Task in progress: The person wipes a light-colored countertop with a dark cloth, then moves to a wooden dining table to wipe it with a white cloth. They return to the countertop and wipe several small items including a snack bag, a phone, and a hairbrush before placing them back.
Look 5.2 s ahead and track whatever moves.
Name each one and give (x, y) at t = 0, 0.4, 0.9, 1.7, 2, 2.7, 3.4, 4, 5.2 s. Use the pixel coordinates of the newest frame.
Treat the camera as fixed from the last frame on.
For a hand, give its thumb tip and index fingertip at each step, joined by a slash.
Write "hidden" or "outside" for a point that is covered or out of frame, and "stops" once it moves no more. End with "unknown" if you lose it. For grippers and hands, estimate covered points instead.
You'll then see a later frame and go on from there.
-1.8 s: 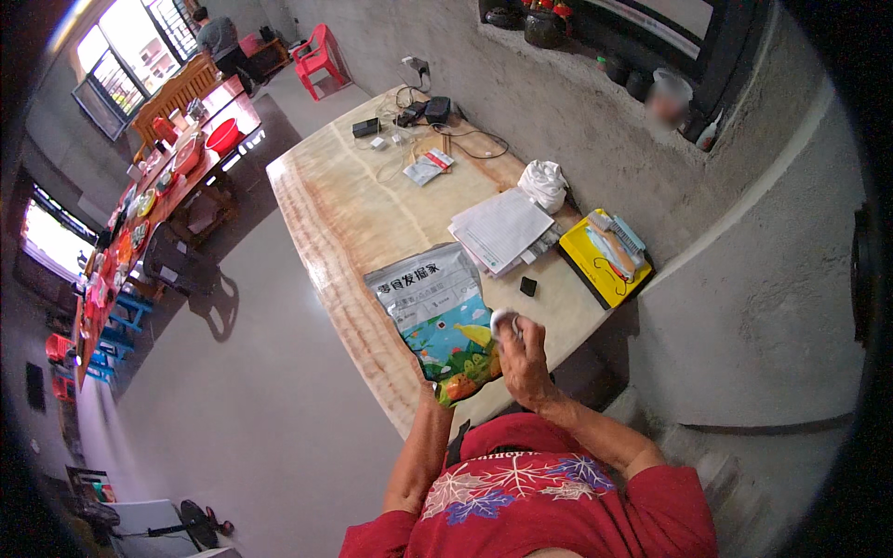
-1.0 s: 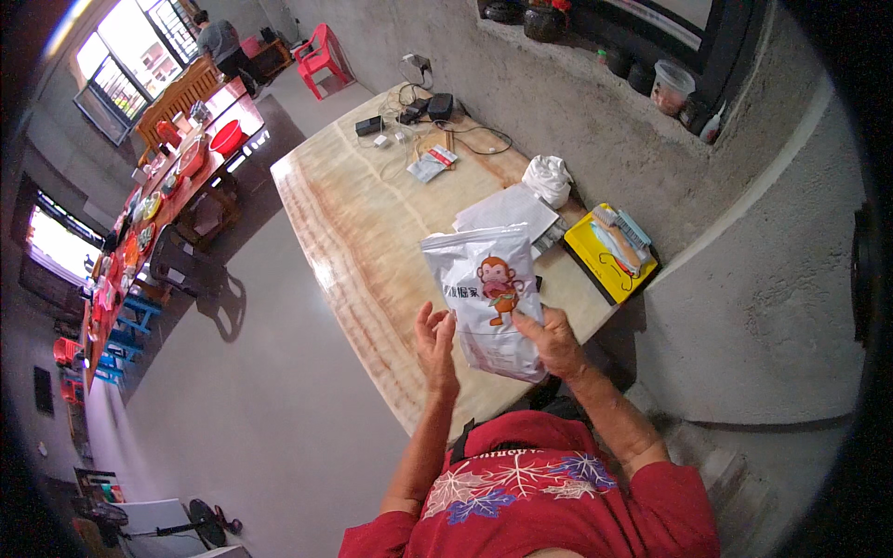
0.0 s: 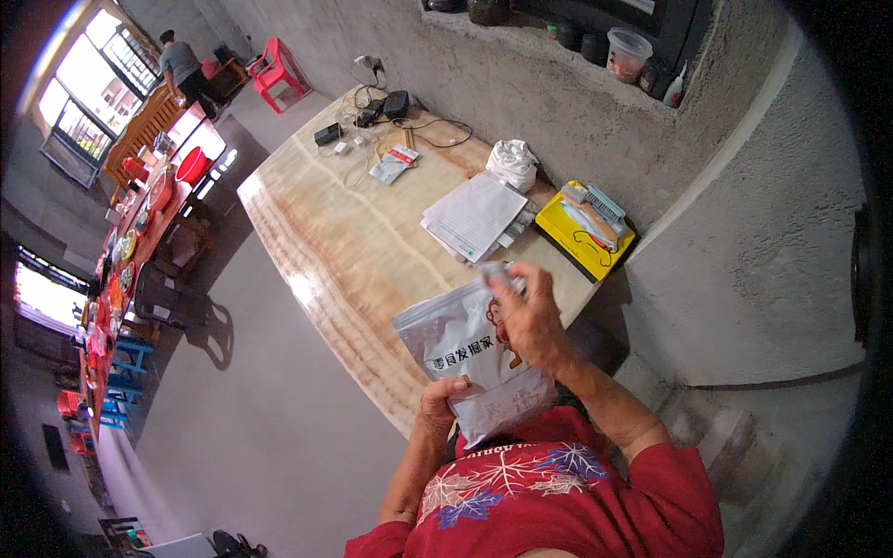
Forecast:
silver snack bag with cartoon monkey: (474, 354) (496, 339) (498, 346) (489, 368) (486, 367) (486, 365) (460, 362) (433, 351) (417, 320)
white wiping cloth: (497, 276) (436, 364) (443, 356) (490, 338) (511, 327) (459, 410) (486, 416) (512, 383) (485, 282)
left hand: (462, 381)/(472, 376) (469, 382)/(475, 360) (467, 382)/(480, 361) (464, 381)/(482, 364) (461, 382)/(476, 360) (434, 361)/(472, 351) (441, 385)/(458, 356) (401, 386)/(420, 354) (387, 342)/(397, 301)
right hand: (505, 302)/(497, 275) (457, 386)/(448, 372) (465, 377)/(454, 360) (507, 361)/(496, 346) (528, 353)/(515, 334) (484, 428)/(481, 418) (513, 423)/(491, 417) (519, 386)/(509, 368) (480, 329)/(487, 290)

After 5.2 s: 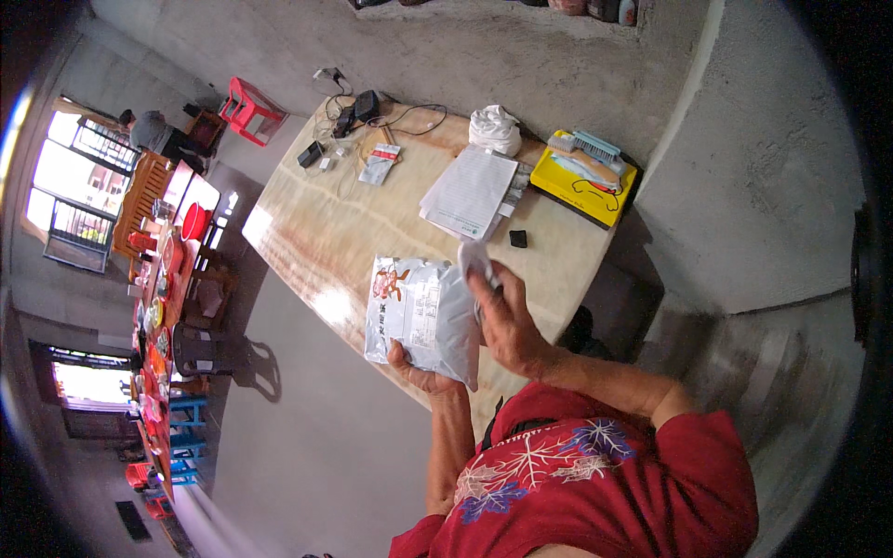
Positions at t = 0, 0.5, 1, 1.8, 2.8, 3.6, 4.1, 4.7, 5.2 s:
silver snack bag with cartoon monkey: (423, 318) (421, 318) (444, 319) (486, 345) (504, 298) (454, 280) (455, 282) (455, 271) (455, 271)
white wiping cloth: (474, 265) (453, 341) (442, 362) (467, 243) (560, 319) (602, 300) (614, 217) (601, 228) (587, 239)
light blue scrub brush: (597, 146) (597, 146) (597, 146) (597, 146) (597, 146) (597, 146) (597, 146) (589, 148) (543, 196)
left hand: (396, 347)/(400, 304) (409, 355)/(417, 322) (437, 373)/(447, 344) (469, 376)/(484, 365) (500, 329)/(493, 321) (456, 299)/(451, 302) (454, 299)/(445, 303) (539, 279)/(533, 279) (544, 204)/(527, 198)
right hand: (483, 314)/(477, 275) (475, 373)/(458, 354) (477, 384)/(457, 373) (485, 270)/(476, 261) (540, 301)/(536, 300) (594, 291)/(593, 292) (609, 207)/(611, 201) (605, 160)/(612, 158) (564, 210)/(569, 210)

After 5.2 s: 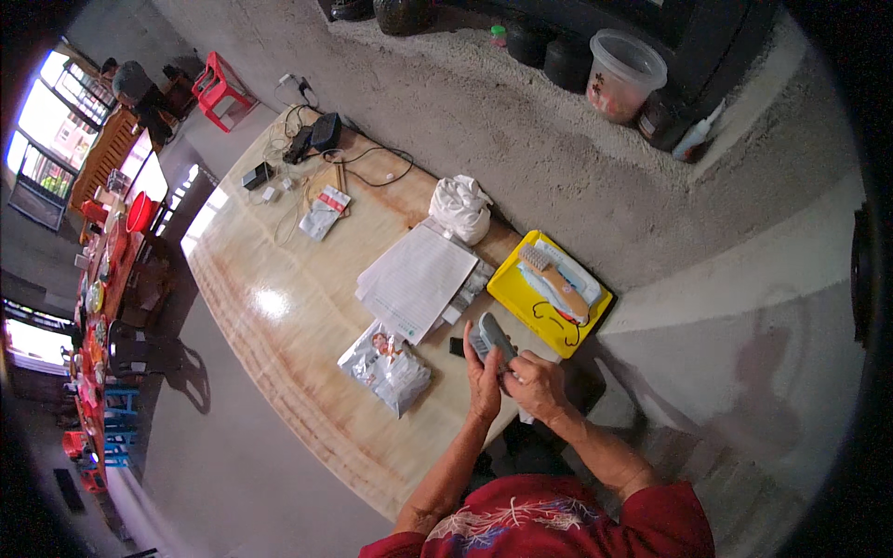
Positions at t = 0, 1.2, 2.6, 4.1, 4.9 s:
white wiping cloth: (527, 410) (404, 460) (423, 477) (399, 510) (402, 451)
light blue scrub brush: (493, 345) (433, 469) (422, 480) (391, 449) (403, 487)
left hand: (491, 349)/(475, 328) (395, 443)/(429, 423) (431, 484)/(402, 442) (349, 450)/(371, 427) (388, 470)/(412, 465)
right hand: (512, 369)/(518, 370) (413, 472)/(398, 454) (433, 484)/(411, 473) (420, 523)/(405, 516) (412, 461)/(394, 449)

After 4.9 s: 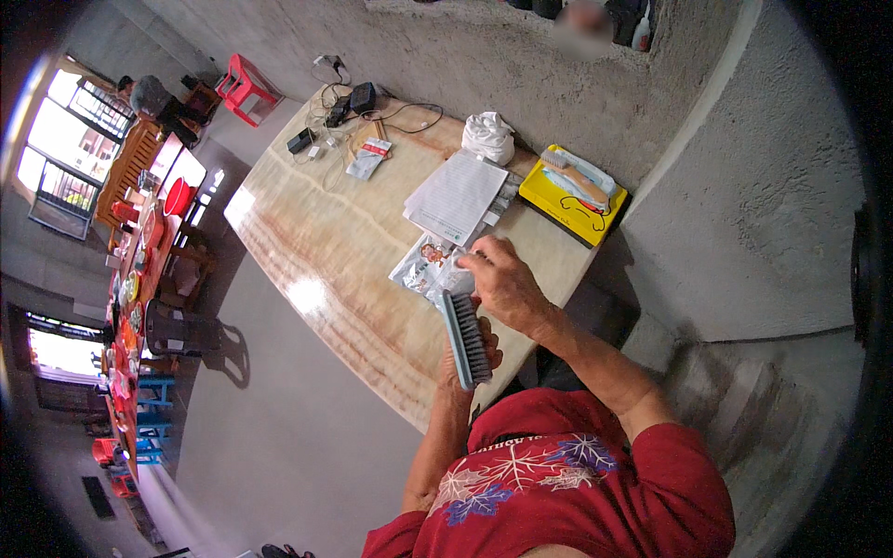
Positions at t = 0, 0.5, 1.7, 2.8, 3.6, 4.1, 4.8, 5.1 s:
white wiping cloth: (466, 268) (467, 364) (483, 330) (499, 314) (518, 368) (502, 360) (508, 296) (509, 272)
light blue scrub brush: (465, 338) (451, 314) (438, 324) (475, 349) (453, 329) (467, 320) (484, 312) (477, 320)
left hand: (450, 319)/(473, 313) (445, 300)/(462, 292) (414, 312)/(445, 304) (466, 375)/(487, 329) (440, 331)/(463, 312) (476, 319)/(463, 304) (497, 334)/(453, 300) (501, 338)/(464, 312)
right hand: (476, 281)/(459, 264) (489, 372)/(473, 370) (501, 349)/(481, 336) (512, 317)/(496, 314) (511, 361)/(497, 352) (509, 363)/(490, 352) (495, 330)/(486, 322) (519, 285)/(512, 271)

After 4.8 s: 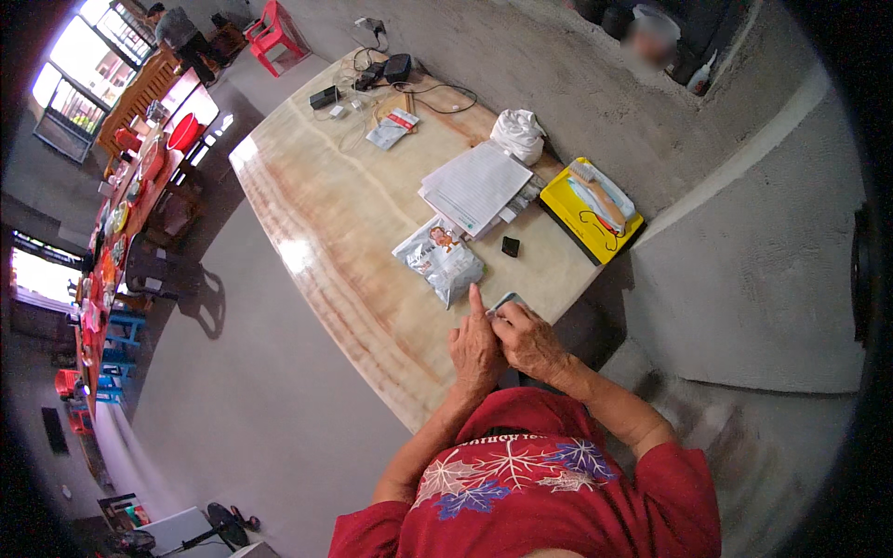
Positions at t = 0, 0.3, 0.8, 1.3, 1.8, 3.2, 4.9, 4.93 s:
white wiping cloth: (524, 295) (528, 271) (504, 350) (546, 335) (585, 311) (599, 255) (537, 290) (529, 292)
light blue scrub brush: (505, 307) (490, 313) (477, 317) (489, 286) (507, 282) (500, 273) stops
small black device: (511, 247) (511, 247) (511, 247) (511, 247) (511, 247) (535, 241) (501, 287) (499, 288)
left hand: (503, 331)/(469, 289) (504, 335)/(471, 303) (469, 300)/(478, 306) (480, 280)/(484, 287) (513, 286)/(494, 296) (528, 241)/(532, 235) (494, 287)/(500, 271) (498, 289)/(501, 273)
right hand: (504, 327)/(496, 317) (536, 285)/(531, 270) (515, 357)/(506, 347) (557, 343)/(548, 339) (593, 318)/(585, 308) (604, 252)/(597, 238) (538, 280)/(533, 265) (533, 286)/(528, 269)

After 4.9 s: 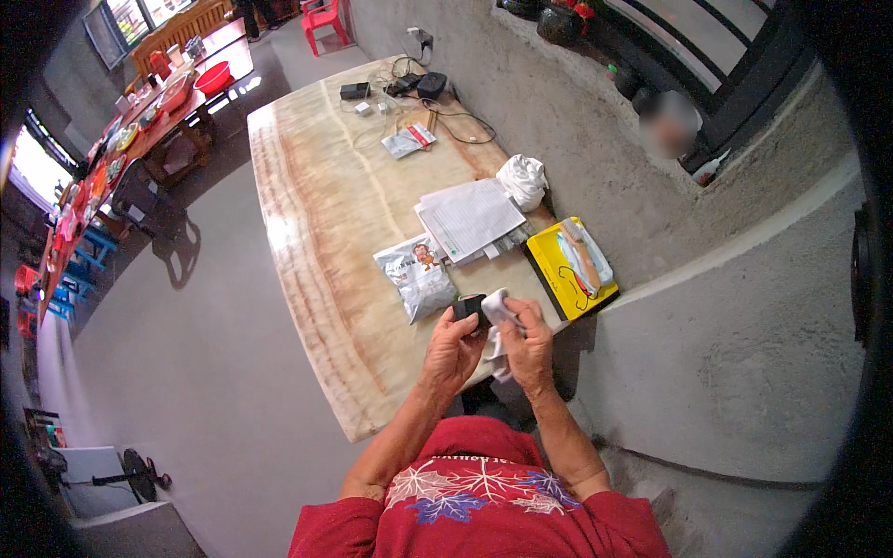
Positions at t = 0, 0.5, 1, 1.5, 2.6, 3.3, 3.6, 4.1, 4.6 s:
white wiping cloth: (497, 324) (483, 330) (505, 336) (501, 321) (492, 316) (507, 325) (479, 315) (461, 299) (454, 337)
small black device: (470, 312) (466, 327) (476, 326) (477, 313) (472, 316) (477, 326) (461, 324) (448, 293) (443, 295)
left hand: (468, 313)/(475, 299) (491, 336)/(483, 311) (483, 334)/(474, 310) (474, 329)/(478, 301) (488, 338)/(475, 290) (473, 336)/(459, 304) (472, 332)/(458, 299) (442, 294)/(463, 285) (434, 298)/(456, 291)
right hand: (502, 318)/(502, 302) (494, 337)/(489, 315) (494, 324)/(494, 308) (501, 316)/(500, 301) (495, 309)/(495, 292) (508, 294)/(501, 289) (491, 309)/(483, 298) (465, 297)/(467, 275) (464, 350)/(453, 326)

